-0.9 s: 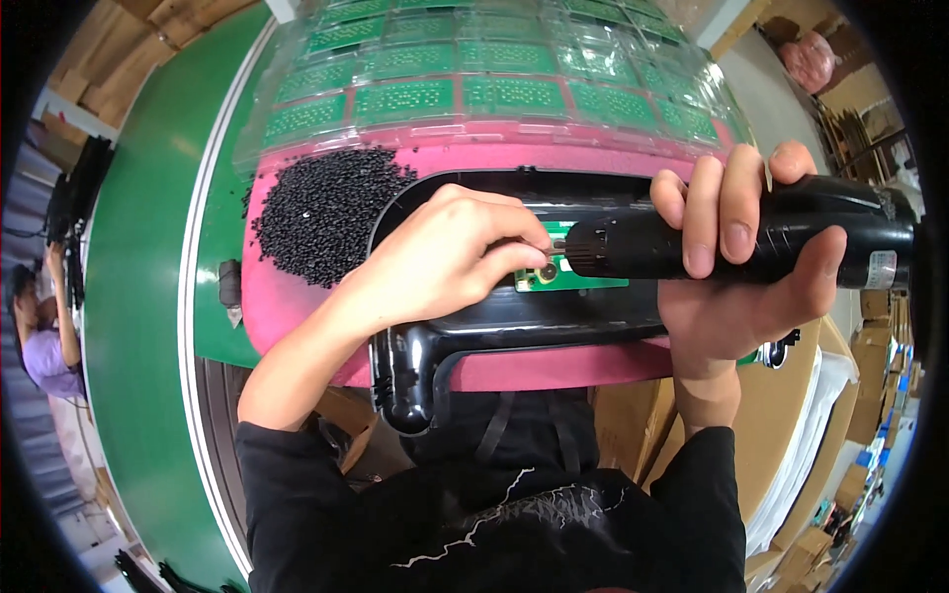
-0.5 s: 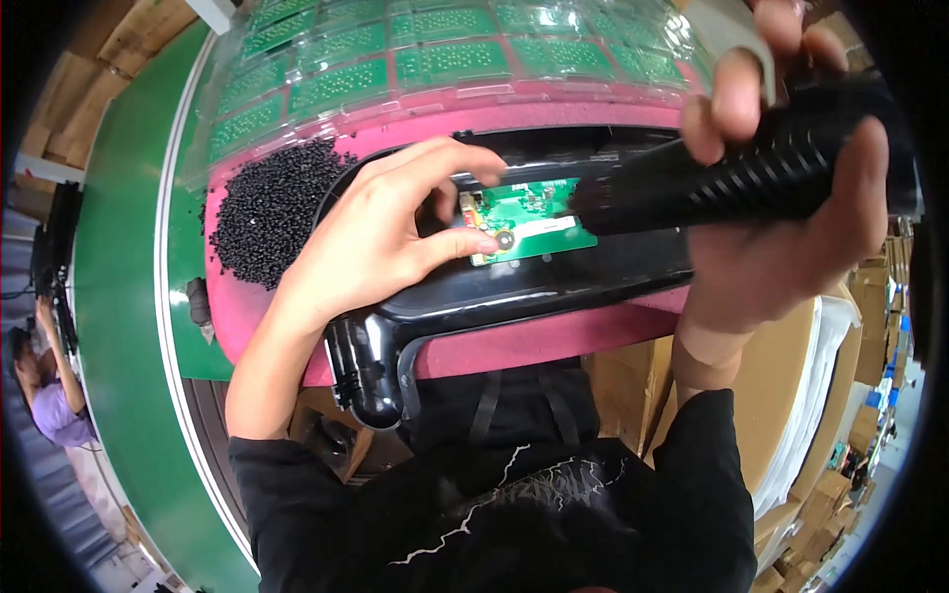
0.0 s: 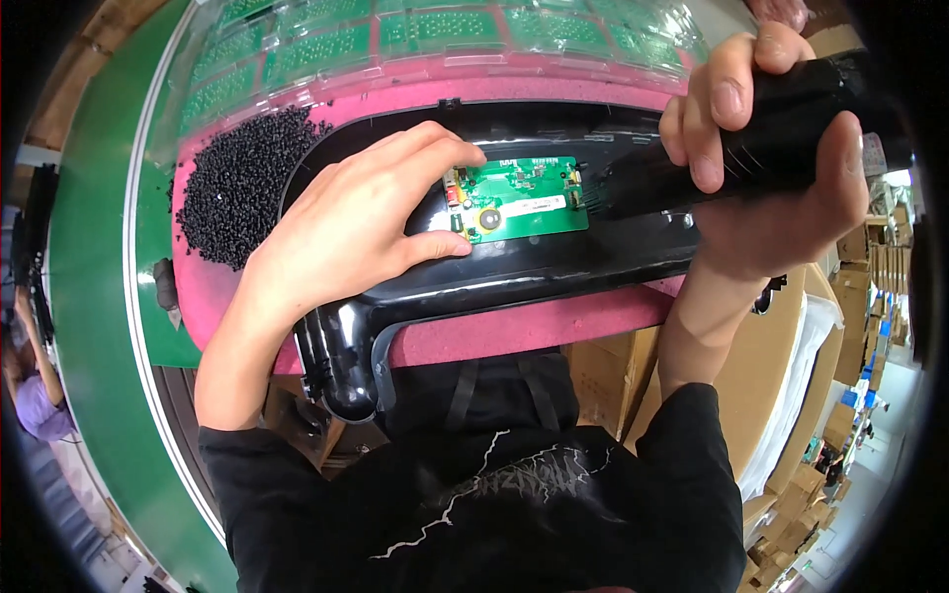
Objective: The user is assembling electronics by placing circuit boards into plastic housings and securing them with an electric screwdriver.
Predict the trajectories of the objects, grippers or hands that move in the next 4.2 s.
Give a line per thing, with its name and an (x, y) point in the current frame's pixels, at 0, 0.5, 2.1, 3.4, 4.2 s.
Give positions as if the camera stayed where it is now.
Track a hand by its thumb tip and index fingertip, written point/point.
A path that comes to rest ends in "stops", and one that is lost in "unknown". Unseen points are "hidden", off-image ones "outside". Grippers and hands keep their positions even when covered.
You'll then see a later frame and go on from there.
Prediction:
black electric screwdriver: (756, 141) (742, 132) (722, 40) stops
black plastic housing with green circuit board: (504, 249) (496, 254) hidden hidden outside
empty black plastic housing: hidden hidden hidden (754, 389) (784, 294)
white foam packing sheet: (786, 388) (786, 388) (770, 382) (741, 357) (741, 357)
left hand: (454, 246)/(473, 158) (454, 247)/(470, 162) (84, 418)/(77, 412) (106, 283)/(107, 251) (666, 435)/(714, 381)
right hand: (874, 185)/(773, 42) (856, 234)/(765, 100) (835, 327)/(858, 336) (746, 388)/(751, 390) (838, 378)/(836, 343)

